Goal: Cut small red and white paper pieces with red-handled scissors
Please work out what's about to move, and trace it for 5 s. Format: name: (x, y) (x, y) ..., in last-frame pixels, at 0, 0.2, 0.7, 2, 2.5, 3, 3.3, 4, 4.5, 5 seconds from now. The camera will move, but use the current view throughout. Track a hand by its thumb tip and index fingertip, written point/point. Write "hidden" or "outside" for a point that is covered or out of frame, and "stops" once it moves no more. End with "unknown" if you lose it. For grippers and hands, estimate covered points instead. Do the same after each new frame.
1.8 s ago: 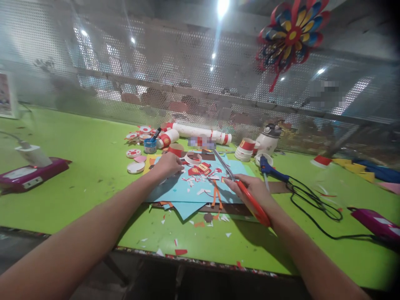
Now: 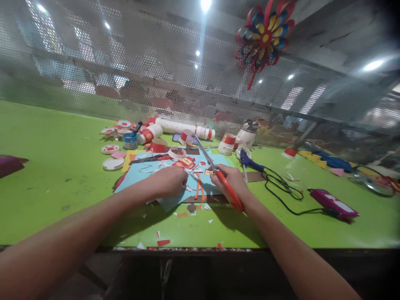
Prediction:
red-handled scissors: (216, 171) (216, 170) (221, 167) (214, 177) (218, 171) (208, 175) (204, 175) (204, 174) (206, 182) (206, 181)
small white paper piece: hidden hidden hidden (202, 171) (203, 172) (169, 133) (165, 129) (169, 133) (171, 134) (167, 131)
left hand: (179, 186)/(181, 191) (180, 183)/(182, 187) (184, 148)/(181, 153) (206, 179)/(201, 181) (207, 172)/(204, 178) (171, 132)/(169, 134) (166, 126)/(165, 130) (170, 130)/(170, 133) (172, 133)/(172, 131) (169, 131)/(166, 132)
right hand: (209, 174)/(209, 172) (209, 173)/(209, 170) (212, 168)/(211, 162) (205, 186)/(199, 172) (207, 177)/(204, 167) (200, 180)/(200, 179) (198, 183)/(198, 187) (198, 181)/(195, 188) (200, 190)/(197, 184) (200, 191)/(198, 187)

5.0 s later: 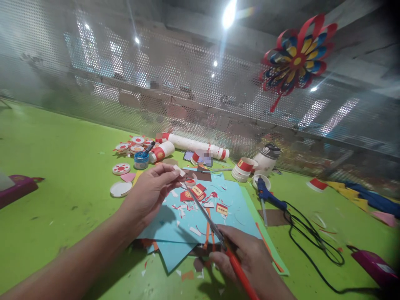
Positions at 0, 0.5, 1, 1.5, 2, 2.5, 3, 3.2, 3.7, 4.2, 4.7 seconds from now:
small white paper piece: (180, 171) (182, 174) (179, 172) (181, 173) (184, 174) (185, 175) stops
left hand: (182, 171)/(179, 172) (185, 174)/(182, 173) (179, 168)/(176, 170) (183, 172)/(178, 171) (185, 174)/(180, 174) (185, 173)/(183, 175) (186, 175)/(186, 178) stops
right hand: (212, 253)/(209, 242) (213, 247)/(210, 234) (214, 240)/(213, 227) (212, 242)/(212, 232) (214, 242)/(213, 231) (212, 241)/(212, 230) (214, 244)/(211, 231) stops

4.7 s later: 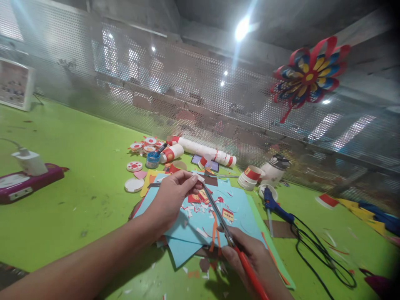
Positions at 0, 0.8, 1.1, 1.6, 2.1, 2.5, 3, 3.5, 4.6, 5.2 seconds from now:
right hand: (222, 245)/(216, 235) (221, 246)/(215, 233) (222, 245)/(215, 237) (220, 246)/(214, 236) (222, 247)/(215, 237) (222, 245)/(213, 241) (221, 246)/(215, 234) (221, 246)/(214, 243) (230, 249)/(217, 235) (232, 252)/(221, 252)

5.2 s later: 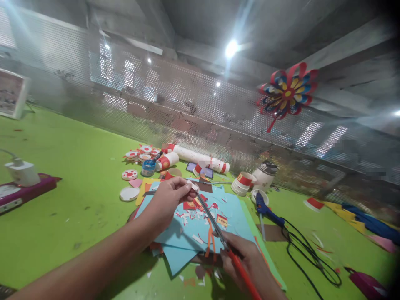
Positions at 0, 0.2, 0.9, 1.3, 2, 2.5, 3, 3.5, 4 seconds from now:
right hand: (226, 256)/(216, 257) (228, 257)/(214, 253) (229, 259)/(221, 259) (228, 252)/(222, 256) (221, 249)/(214, 255) (219, 251)/(211, 250) (218, 252)/(209, 252) (216, 251)/(208, 254) (216, 250)/(207, 253)

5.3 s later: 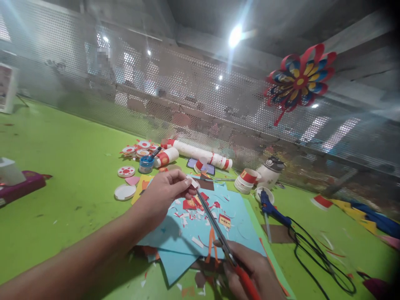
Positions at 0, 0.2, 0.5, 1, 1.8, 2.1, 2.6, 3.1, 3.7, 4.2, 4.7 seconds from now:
red-handled scissors: (226, 249) (227, 250) (228, 253) (229, 256) (222, 264) (229, 253) stops
small white paper piece: (194, 182) (195, 186) (194, 189) (193, 191) (190, 186) (191, 187) (194, 187) stops
left hand: (197, 182)/(194, 188) (198, 184)/(194, 189) (198, 186)/(194, 191) (196, 190)/(193, 194) (195, 185)/(191, 189) (195, 185)/(191, 189) (198, 186)/(194, 191) stops
right hand: (223, 265)/(210, 254) (221, 261)/(209, 257) (219, 265)/(208, 265) (217, 270)/(208, 266) (232, 287)/(209, 272) (232, 275)/(212, 263) (230, 275)/(210, 259) (230, 273)/(211, 262) (228, 269)/(213, 262) (224, 269)/(210, 258) (221, 263)/(207, 254)

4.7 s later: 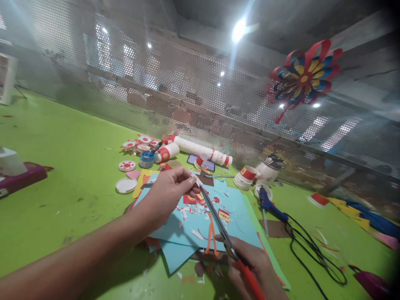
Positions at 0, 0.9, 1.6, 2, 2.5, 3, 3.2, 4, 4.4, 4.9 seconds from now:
right hand: (220, 254)/(207, 245) (225, 269)/(208, 258) (221, 263)/(208, 255) (217, 265)/(206, 258) (222, 268)/(209, 254) (228, 265)/(213, 249) (228, 262)/(214, 248) (226, 254)/(209, 244) (223, 257)/(215, 241) (221, 257)/(210, 244)

